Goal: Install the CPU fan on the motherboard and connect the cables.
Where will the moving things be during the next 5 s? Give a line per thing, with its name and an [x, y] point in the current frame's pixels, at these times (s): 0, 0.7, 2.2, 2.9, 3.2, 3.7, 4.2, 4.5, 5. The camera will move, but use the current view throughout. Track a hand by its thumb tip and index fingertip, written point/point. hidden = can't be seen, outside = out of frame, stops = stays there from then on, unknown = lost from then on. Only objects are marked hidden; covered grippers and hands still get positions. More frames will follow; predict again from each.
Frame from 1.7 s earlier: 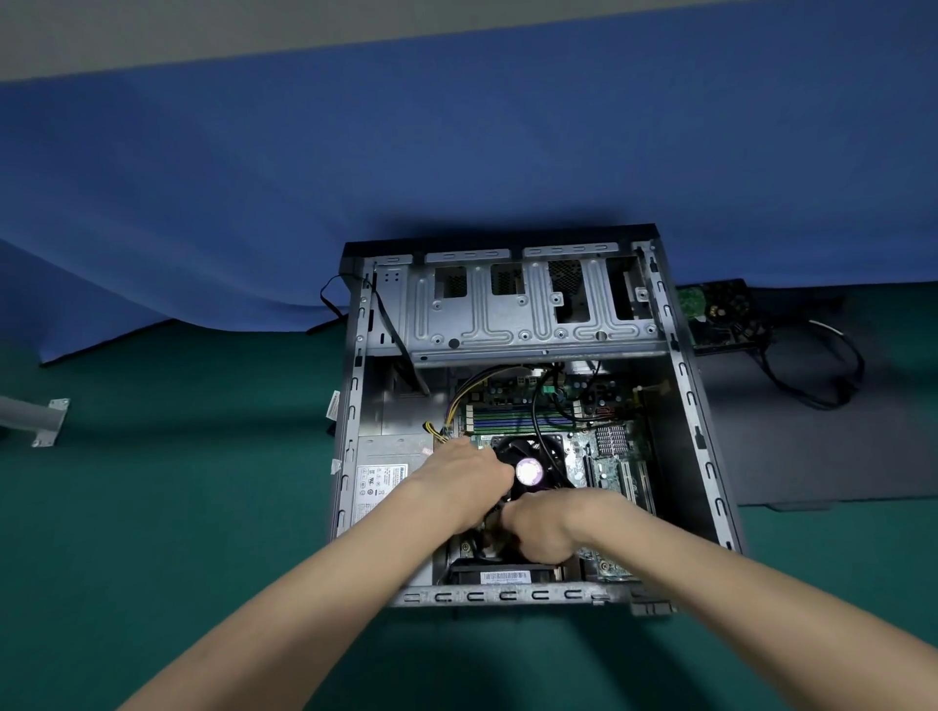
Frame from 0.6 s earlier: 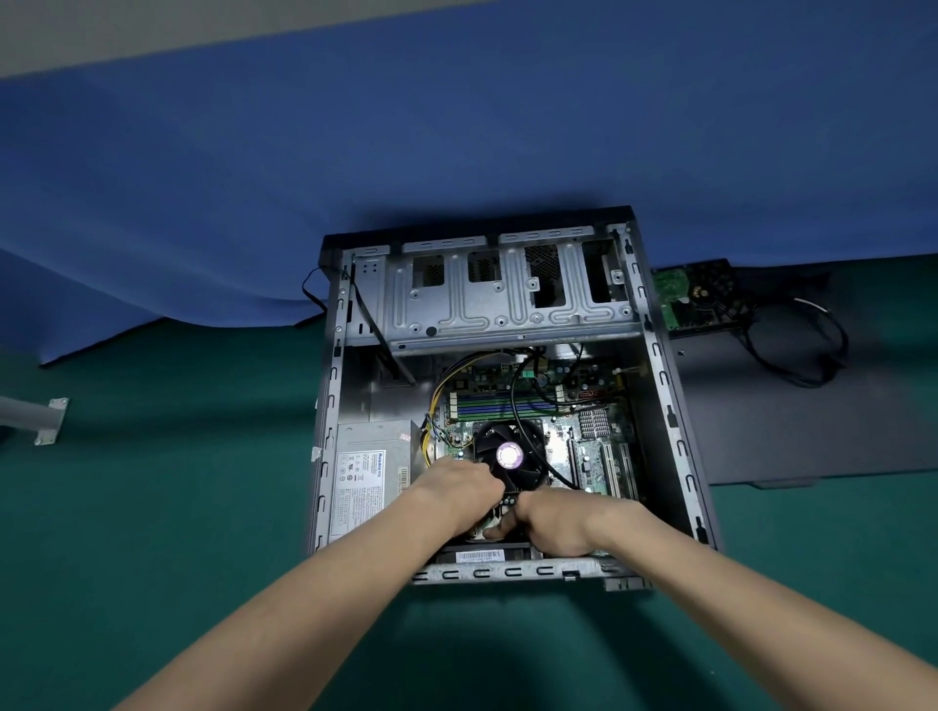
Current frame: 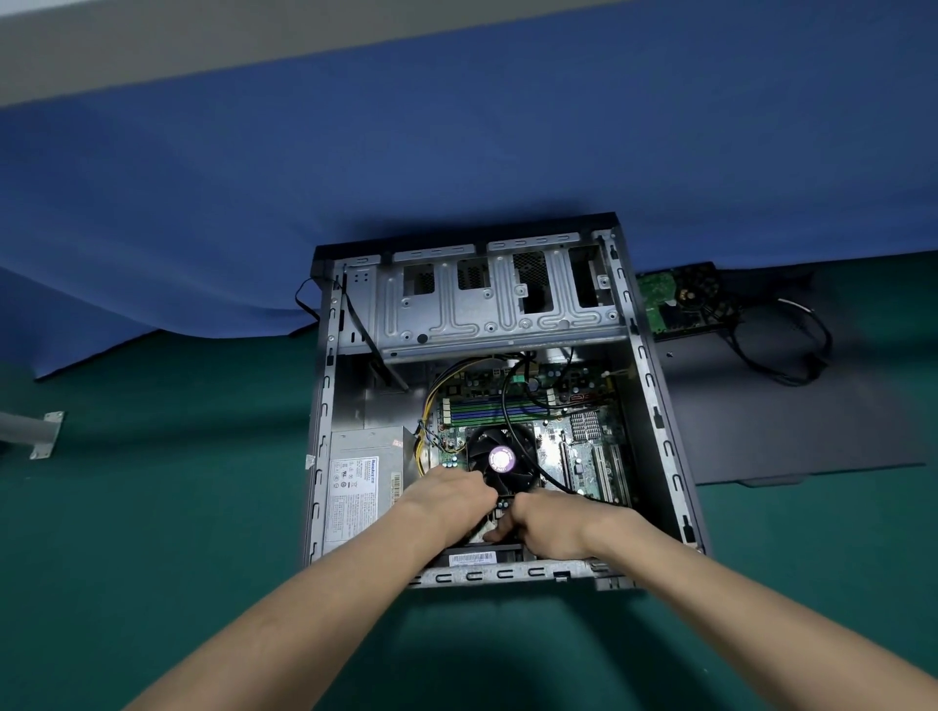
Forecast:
left hand: [455, 498]/[469, 508] [476, 506]/[475, 510] [455, 497]/[462, 501] [473, 505]/[476, 507] stops
right hand: [526, 530]/[484, 537] [529, 530]/[492, 541] [521, 530]/[482, 528] [527, 525]/[491, 526] [526, 526]/[500, 532] [529, 529]/[493, 536] [529, 532]/[483, 532] [527, 531]/[507, 539] [532, 534]/[520, 547]

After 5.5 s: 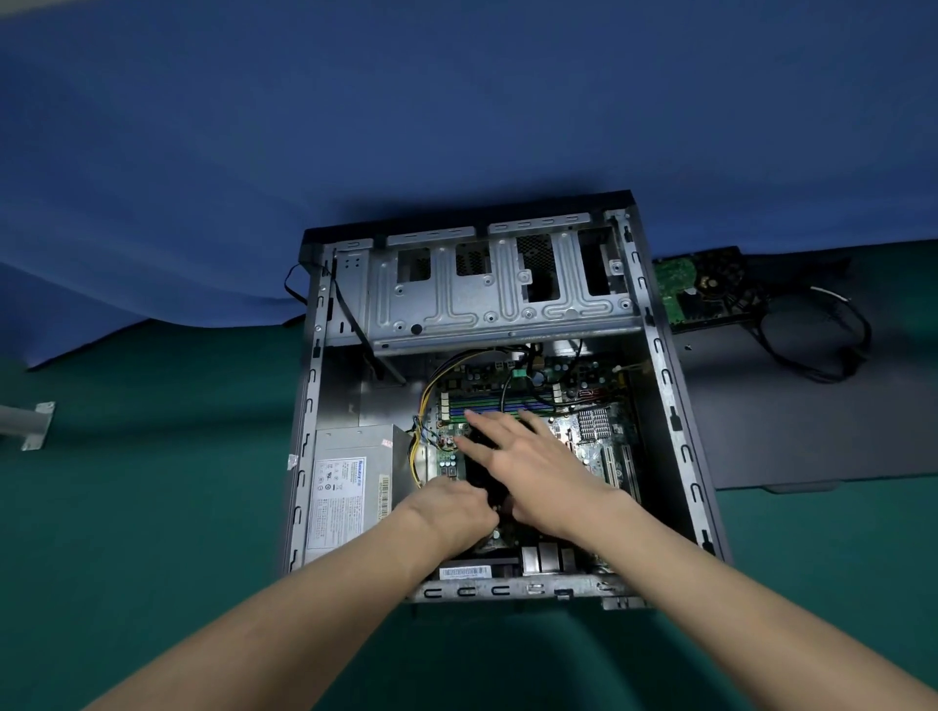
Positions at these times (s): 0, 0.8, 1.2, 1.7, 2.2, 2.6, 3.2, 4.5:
yellow and black power cable: [418, 424] [419, 423] [419, 414] [395, 408] stops
black data cable with white tag: [349, 315] [349, 315] [349, 315] [333, 296] [423, 299] [598, 308] [627, 320] [580, 389]
left hand: [460, 502]/[463, 510] [461, 506]/[462, 514] [454, 497]/[457, 508] [371, 291]/[332, 311] [497, 320]/[496, 334] [524, 388]/[504, 395] [544, 291]/[547, 286] [576, 387]/[578, 402]
right hand: [511, 492]/[453, 424] [494, 497]/[452, 428] [495, 495]/[453, 427] [464, 453]/[440, 416] [457, 236]/[447, 279] [663, 126]/[627, 144] [682, 177]/[596, 195] [677, 246]/[676, 268]

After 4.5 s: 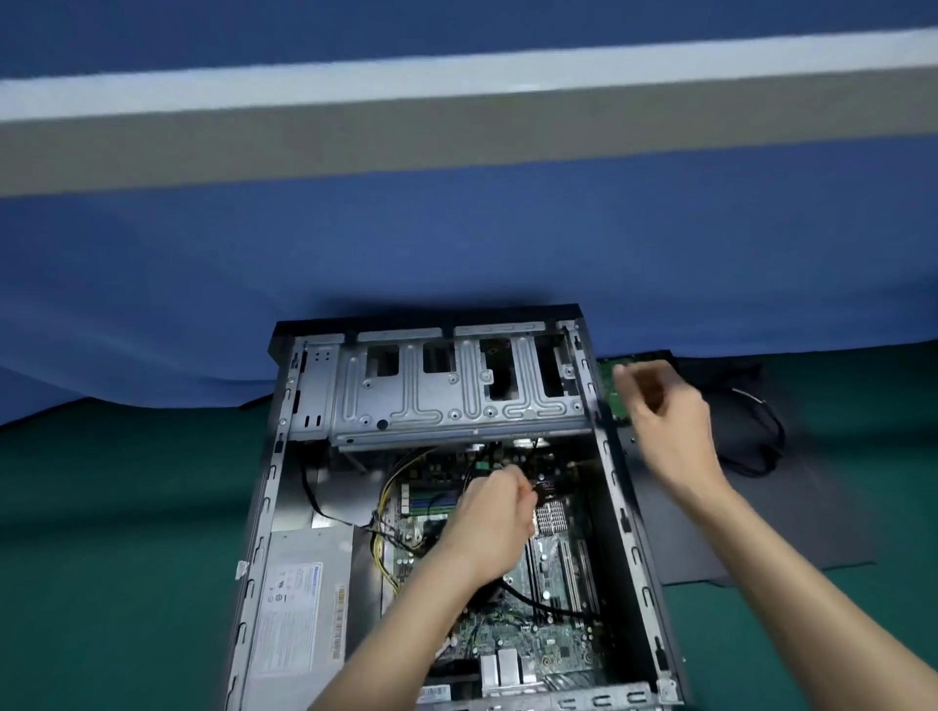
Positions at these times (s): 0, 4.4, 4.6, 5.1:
left hand: [534, 488]/[536, 504] [575, 429]/[564, 427] [566, 445]/[564, 444] [542, 461]/[555, 477]
right hand: [619, 365]/[619, 383] [588, 390]/[587, 383] stops

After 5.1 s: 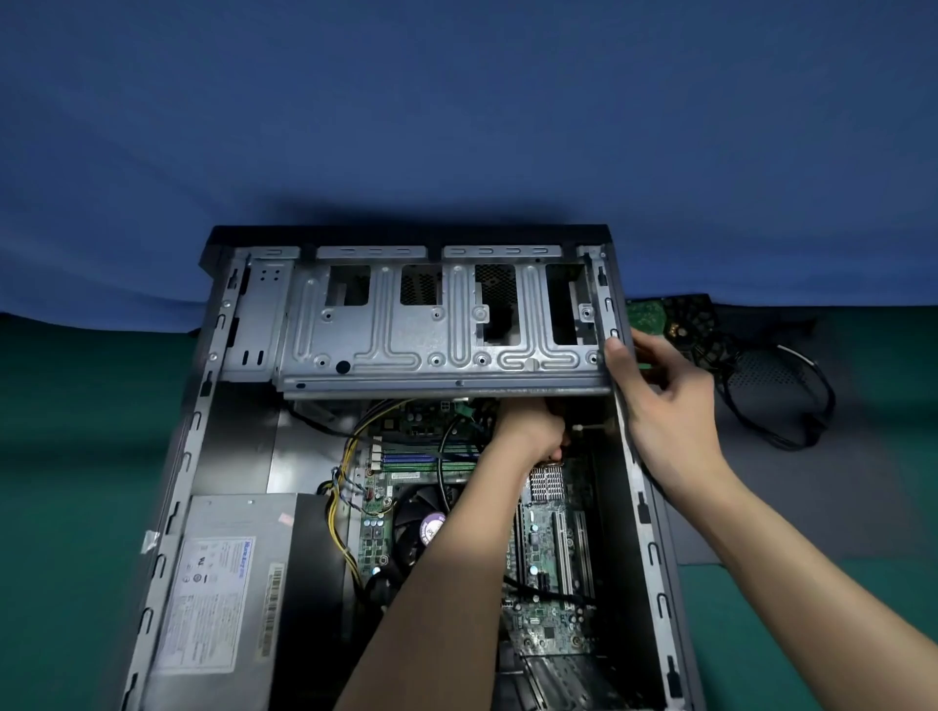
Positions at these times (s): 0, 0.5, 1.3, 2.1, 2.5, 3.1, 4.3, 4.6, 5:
thin multicolored fan cable: hidden hidden hidden hidden hidden hidden [404, 431] [390, 411] [373, 421]
left hand: [543, 417]/[558, 437] [556, 414]/[563, 433] [559, 434]/[569, 430] [560, 421]/[568, 428] [559, 426]/[566, 420] [575, 403]/[562, 398] [389, 433]/[382, 405] [380, 438]/[368, 430] [381, 468]/[386, 457]
right hand: [613, 336]/[606, 330] [612, 337]/[602, 334] [612, 339]/[603, 334] [610, 338]/[603, 330] [610, 339]/[603, 333] [612, 337]/[604, 332] [427, 430]/[428, 427] [410, 422]/[412, 415] [388, 429]/[379, 410]

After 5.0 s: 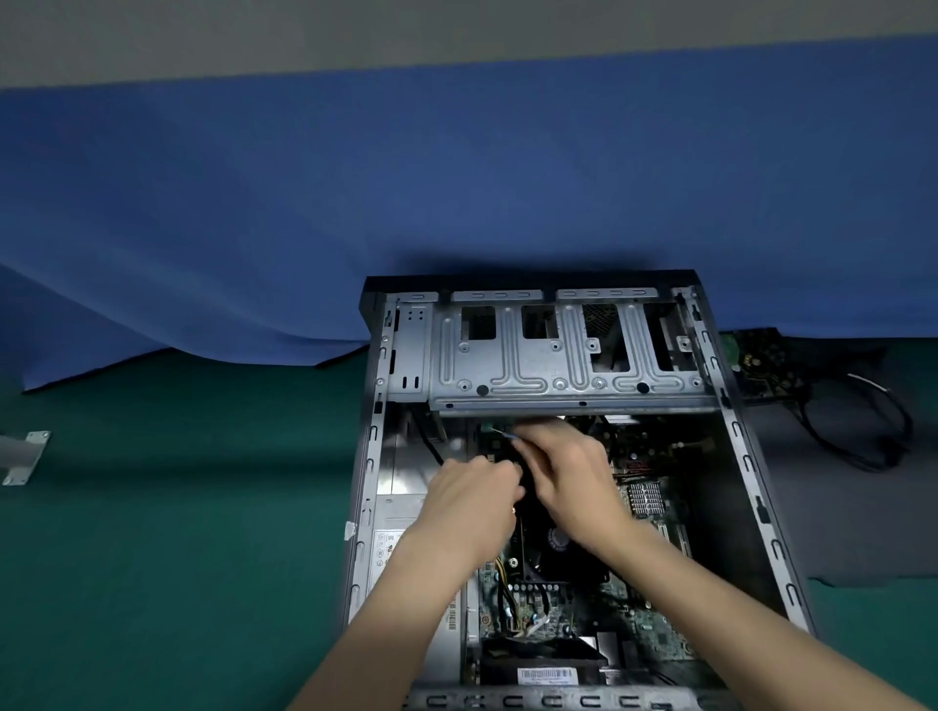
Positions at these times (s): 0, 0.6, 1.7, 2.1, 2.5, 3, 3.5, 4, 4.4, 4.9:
black drive power cable with multiple connectors: [859, 462] [859, 462] [859, 462] [859, 462] [859, 462] [859, 462] [859, 462] [911, 432] [845, 441] [855, 397]
left hand: [517, 476]/[513, 468] [517, 513]/[519, 495] [520, 507]/[515, 508] [520, 523]/[509, 532] [523, 508]/[511, 526] [534, 494]/[514, 517] [567, 429]/[556, 432] [633, 363]/[618, 369] [621, 370]/[616, 373] [661, 357]/[658, 341]
right hand: [521, 442]/[510, 427] [500, 434]/[490, 419] [488, 439]/[486, 429] [486, 434]/[489, 430] unknown

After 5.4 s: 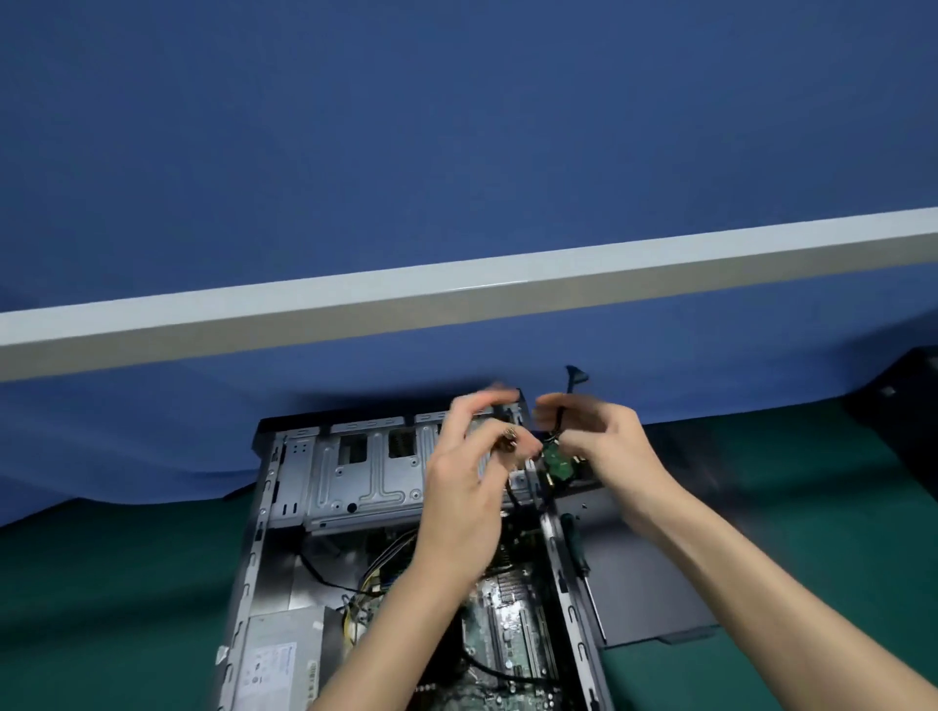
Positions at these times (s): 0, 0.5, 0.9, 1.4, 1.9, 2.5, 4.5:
black drive power cable with multiple connectors: [531, 491] [470, 537] [446, 701] outside outside outside [435, 707]
left hand: [520, 442]/[543, 448] [334, 458]/[336, 446] [387, 544]/[382, 534] [407, 563]/[406, 565] [409, 553]/[406, 543] [381, 550]/[393, 544] [430, 521]/[431, 512]
right hand: [555, 443]/[536, 412] [608, 389]/[606, 399] [524, 487]/[492, 520] [429, 565]/[403, 540] [431, 570]/[414, 553] [445, 570]/[424, 553] [455, 571]/[423, 549]

